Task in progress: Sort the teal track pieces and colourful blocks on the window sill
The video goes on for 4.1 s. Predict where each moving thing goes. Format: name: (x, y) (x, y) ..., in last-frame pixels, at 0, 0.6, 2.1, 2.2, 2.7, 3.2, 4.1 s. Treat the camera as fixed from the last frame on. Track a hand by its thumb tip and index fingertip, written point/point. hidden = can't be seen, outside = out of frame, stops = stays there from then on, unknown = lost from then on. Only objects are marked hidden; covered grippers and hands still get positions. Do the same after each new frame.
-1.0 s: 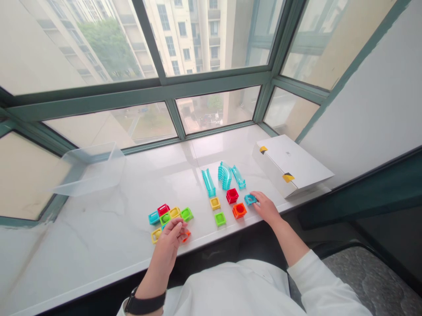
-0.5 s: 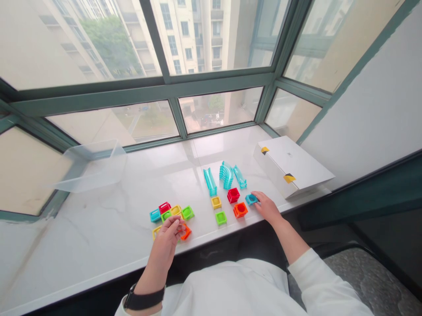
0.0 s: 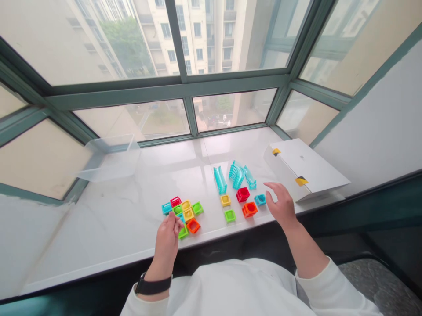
orange block: (193, 226) (196, 228) (213, 215) (214, 216) (216, 219) (231, 214) (260, 201)
left hand: (174, 212)/(179, 218) (193, 218)/(197, 210) (210, 225)/(205, 210) (212, 225)/(209, 210) (217, 224)/(216, 207) (231, 225)/(227, 208) (251, 216)/(248, 201)
right hand: (268, 193)/(263, 185) (203, 232)/(194, 227) (215, 221)/(216, 215) (216, 221)/(215, 215) (222, 225)/(219, 210) (235, 222)/(231, 204) (261, 207)/(261, 194)

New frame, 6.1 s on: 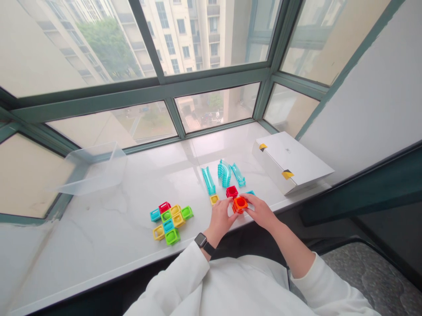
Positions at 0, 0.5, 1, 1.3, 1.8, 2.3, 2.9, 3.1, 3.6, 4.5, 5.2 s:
green block: (187, 212) (187, 212) (187, 212) (186, 215) (192, 216) (200, 217) (196, 219) (194, 219) (199, 214) (213, 209) (217, 213)
left hand: (238, 213)/(234, 199) (178, 216)/(178, 211) (174, 217)/(170, 208) (176, 217)/(175, 212) (176, 218)/(176, 214) (176, 219)/(177, 213) (191, 225)/(194, 222) (188, 222)/(194, 219) (195, 220)/(198, 217) (213, 219)/(208, 204) (217, 221)/(214, 211)
right hand: (245, 208)/(239, 195) (256, 204)/(248, 189) (204, 218)/(194, 211) (194, 222)/(188, 215) (197, 215)/(193, 216) (201, 217)/(205, 213) (200, 224)/(201, 215) (203, 223)/(201, 212) (205, 221)/(204, 206) (219, 212)/(212, 201) (223, 219)/(213, 202)

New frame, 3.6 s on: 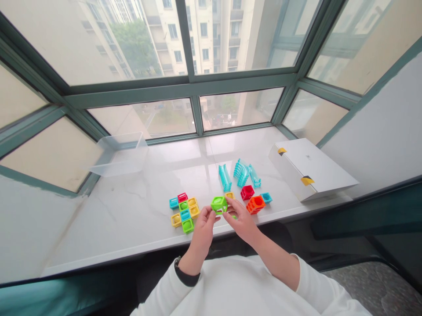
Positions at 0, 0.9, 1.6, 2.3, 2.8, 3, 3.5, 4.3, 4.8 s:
green block: (219, 205) (233, 202) (235, 208) (235, 209) (236, 209) (236, 209) (236, 209) stops
left hand: (216, 210)/(217, 209) (232, 212)/(227, 198) (232, 216)/(230, 206) (234, 217)/(232, 206) (234, 218)/(233, 207) (234, 218)/(232, 207) (234, 219)/(233, 207) (234, 219)/(232, 207) (218, 216)/(214, 204)
right hand: (224, 213)/(223, 199) (238, 206)/(232, 195) (240, 214)/(231, 196) (238, 222)/(239, 203) (238, 223)/(238, 204) (238, 223)/(238, 205) (238, 224)/(238, 204) (238, 225)/(236, 205) (238, 226)/(235, 208)

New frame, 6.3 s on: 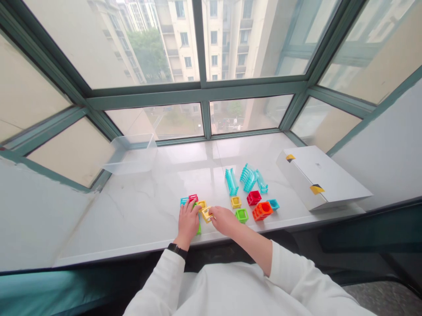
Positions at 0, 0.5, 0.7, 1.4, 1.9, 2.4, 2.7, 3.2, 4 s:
yellow block: (206, 214) (227, 206) (229, 210) (225, 212) (231, 200) (241, 193) (242, 194) (238, 198) (236, 200)
left hand: (196, 213)/(202, 208) (204, 210)/(205, 202) (216, 218)/(215, 205) (227, 222)/(223, 211) (232, 204)/(224, 194) (234, 207)/(232, 192) (232, 207)/(232, 197) stops
right hand: (213, 218)/(210, 216) (231, 214)/(232, 207) (234, 215)/(233, 211) (234, 221)/(233, 208) (238, 207)/(231, 195) (249, 197)/(242, 189) (249, 197)/(243, 191) (242, 201)/(241, 196) (241, 200)/(240, 197)

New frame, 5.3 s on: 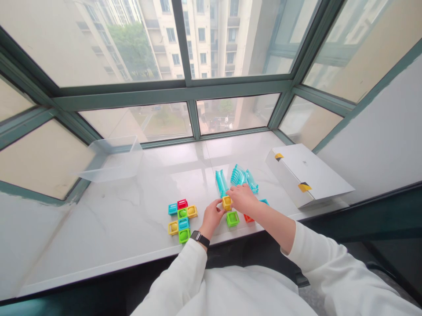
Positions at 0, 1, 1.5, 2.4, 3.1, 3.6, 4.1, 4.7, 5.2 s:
yellow block: (192, 212) (191, 212) (197, 214) (215, 205) (211, 214) (214, 211) (216, 214) (236, 193) (231, 197)
green block: (184, 235) (189, 236) (192, 236) hidden hidden hidden hidden (193, 232) (193, 232)
cluster of joined multicoloured blocks: (180, 216) (180, 212) (185, 213) (189, 214) stops
left hand: (224, 211)/(224, 201) (183, 217)/(186, 207) (186, 217)/(191, 207) (204, 221)/(201, 210) (202, 221)/(207, 221) (207, 219)/(212, 213) (210, 213)/(213, 212) (223, 207)/(221, 198) (226, 208)/(224, 195)
right hand: (231, 204)/(230, 198) (198, 228)/(194, 215) (201, 223)/(200, 218) (225, 215)/(221, 209) (217, 225)/(217, 206) (220, 219)/(220, 203) (226, 220)/(216, 207) (244, 197)/(235, 187) (238, 200)/(232, 193)

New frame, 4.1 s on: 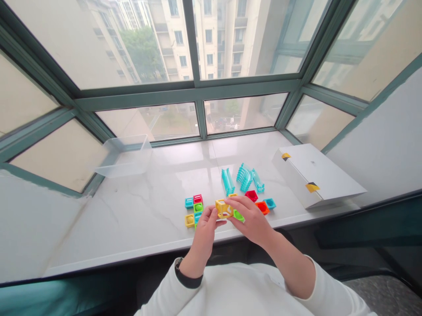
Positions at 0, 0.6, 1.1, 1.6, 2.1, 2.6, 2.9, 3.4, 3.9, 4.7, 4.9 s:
yellow block: (223, 209) (242, 190) (237, 194) stops
left hand: (217, 208)/(220, 208) (229, 204)/(227, 195) (231, 205)/(230, 192) (231, 204)/(231, 195) (231, 205)/(231, 195) (231, 205)/(231, 195) (231, 205)/(231, 195) (217, 202)/(217, 195) (190, 211)/(190, 205) (200, 210)/(200, 202) (200, 210)/(200, 204)
right hand: (232, 214)/(224, 201) (250, 195)/(241, 185) (244, 197)/(238, 190) (240, 198)/(236, 192) (238, 198)/(234, 193) (238, 199)/(233, 193) (238, 198)/(234, 193) (239, 199)/(233, 191) (218, 214)/(213, 210) (208, 236)/(205, 233) (211, 232)/(209, 232)

